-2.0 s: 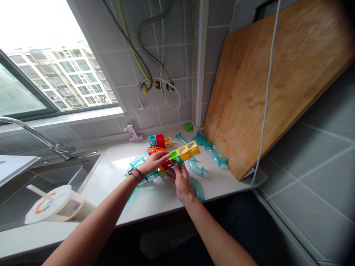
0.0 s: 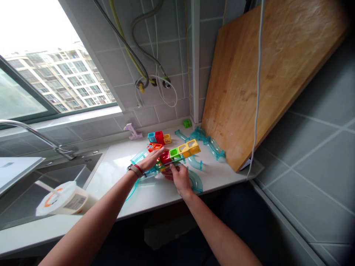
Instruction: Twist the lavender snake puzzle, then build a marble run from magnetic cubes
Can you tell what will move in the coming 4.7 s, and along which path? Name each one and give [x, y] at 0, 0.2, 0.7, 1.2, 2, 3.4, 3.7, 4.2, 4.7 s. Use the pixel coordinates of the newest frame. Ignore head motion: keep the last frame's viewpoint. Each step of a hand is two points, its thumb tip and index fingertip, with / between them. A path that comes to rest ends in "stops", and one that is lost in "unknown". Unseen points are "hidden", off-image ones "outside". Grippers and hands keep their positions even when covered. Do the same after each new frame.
straight teal track piece: [174, 163] [173, 163] [175, 162] [175, 161] [178, 163] stops
left hand: [165, 148]/[170, 151] [165, 148]/[170, 151] [168, 152]/[171, 153] [169, 152]/[171, 155] [172, 149]/[174, 151] [172, 168]/[171, 154] [170, 169]/[170, 154] [167, 167]/[170, 153] [183, 150]/[184, 144]
right hand: [171, 163]/[169, 166] [171, 163]/[170, 166] [177, 161]/[176, 163] [178, 161]/[176, 163] [177, 163]/[182, 162] [177, 163]/[180, 159] [179, 162]/[181, 159] stops

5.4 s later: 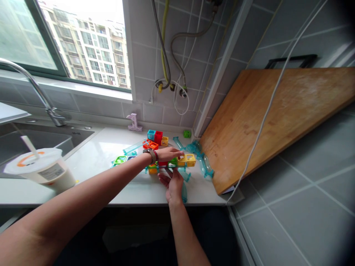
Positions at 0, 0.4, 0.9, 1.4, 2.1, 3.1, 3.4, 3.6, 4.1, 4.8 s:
left hand: [185, 153]/[183, 157] [184, 149]/[184, 155] [170, 154]/[171, 153] [153, 172]/[159, 156] [136, 203]/[140, 197] [147, 191]/[151, 189] [154, 169]/[157, 154] [154, 169]/[157, 155] [146, 169]/[150, 156] [146, 168]/[150, 153]
right hand: [175, 167]/[171, 167] [178, 166]/[171, 166] [174, 168]/[173, 167] [173, 169]/[176, 168] [178, 179]/[181, 175] [186, 185]/[183, 181] [178, 177]/[177, 163] [171, 177]/[167, 154] [178, 174]/[169, 154] [172, 169]/[166, 155]

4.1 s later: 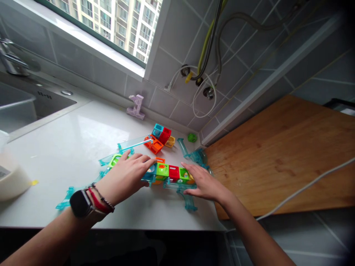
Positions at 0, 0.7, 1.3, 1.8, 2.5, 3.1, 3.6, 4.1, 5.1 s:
left hand: [150, 180]/[158, 164] [149, 177]/[159, 159] [165, 182]/[169, 166] [159, 175]/[168, 168] [147, 176]/[158, 159] [161, 180]/[165, 163] [159, 176]/[167, 165] [158, 175]/[166, 164] [154, 175]/[168, 163]
right hand: [186, 192]/[181, 164] [181, 185]/[176, 165] [179, 183]/[177, 165] [192, 198]/[189, 166] [198, 185]/[188, 170] [197, 184]/[188, 171] [196, 184]/[187, 171] [195, 184]/[187, 171] [193, 183]/[187, 171]

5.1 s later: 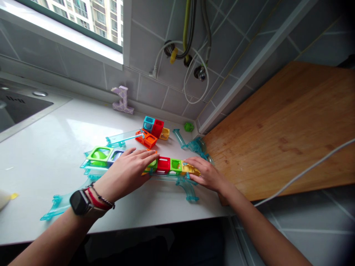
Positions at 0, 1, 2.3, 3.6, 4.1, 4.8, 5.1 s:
straight teal track piece: [172, 179] [172, 179] hidden [163, 181] [149, 204] stops
left hand: [147, 171]/[161, 157] [145, 171]/[160, 154] [173, 194]/[186, 181] [142, 182]/[154, 163] [98, 179]/[112, 143] [86, 175]/[97, 148] [91, 170]/[101, 148]
right hand: [191, 174]/[183, 162] [185, 174]/[180, 160] [184, 175]/[178, 160] [189, 181]/[179, 180] [175, 199]/[163, 195] [162, 175]/[158, 154] [159, 174]/[153, 156]

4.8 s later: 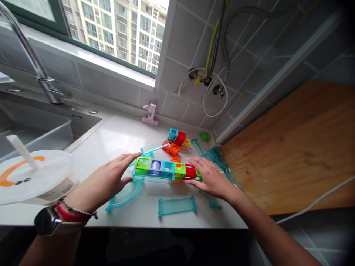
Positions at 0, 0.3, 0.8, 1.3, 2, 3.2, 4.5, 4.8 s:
row of colorful magnetic cubes: [183, 171] [183, 170] [182, 170] [180, 171] [178, 170] [181, 171] [174, 170] [175, 169]
straight teal track piece: [154, 177] [154, 177] [154, 176] [154, 177] [155, 184] [167, 181] [159, 178] [159, 178]
left hand: [136, 176]/[142, 155] [140, 173]/[144, 155] [140, 178]/[132, 171] [137, 175]/[133, 171] [137, 180]/[146, 177] [158, 181]/[167, 176] [147, 173]/[153, 162] [147, 169]/[157, 162]
right hand: [190, 181]/[187, 161] [187, 180]/[181, 163] [185, 181]/[179, 161] [184, 182]/[177, 160] [183, 177]/[174, 160] [189, 177]/[177, 158] [176, 180]/[173, 178] [176, 178]/[175, 177]

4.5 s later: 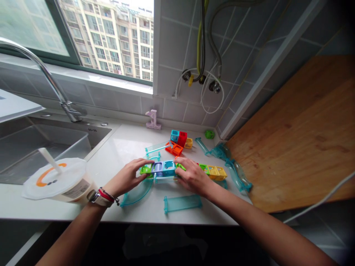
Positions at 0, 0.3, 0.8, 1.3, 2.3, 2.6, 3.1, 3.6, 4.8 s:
row of colorful magnetic cubes: [177, 169] [178, 167] [178, 167] [183, 169] [182, 168] [184, 169] [185, 168] [189, 167] [186, 170]
left hand: [150, 173]/[156, 162] [150, 169]/[158, 162] [152, 169]/[162, 163] [150, 169]/[162, 162] [153, 178]/[159, 166] [151, 176]/[165, 164] [163, 176]/[189, 167] [185, 179]/[194, 167] unknown
right hand: [178, 177]/[176, 176] [178, 176]/[177, 175] [177, 175]/[174, 167] [180, 184]/[177, 159] [221, 178]/[220, 164] [204, 181]/[203, 166] [199, 173]/[196, 163] [202, 174]/[199, 164] [206, 177]/[199, 164]

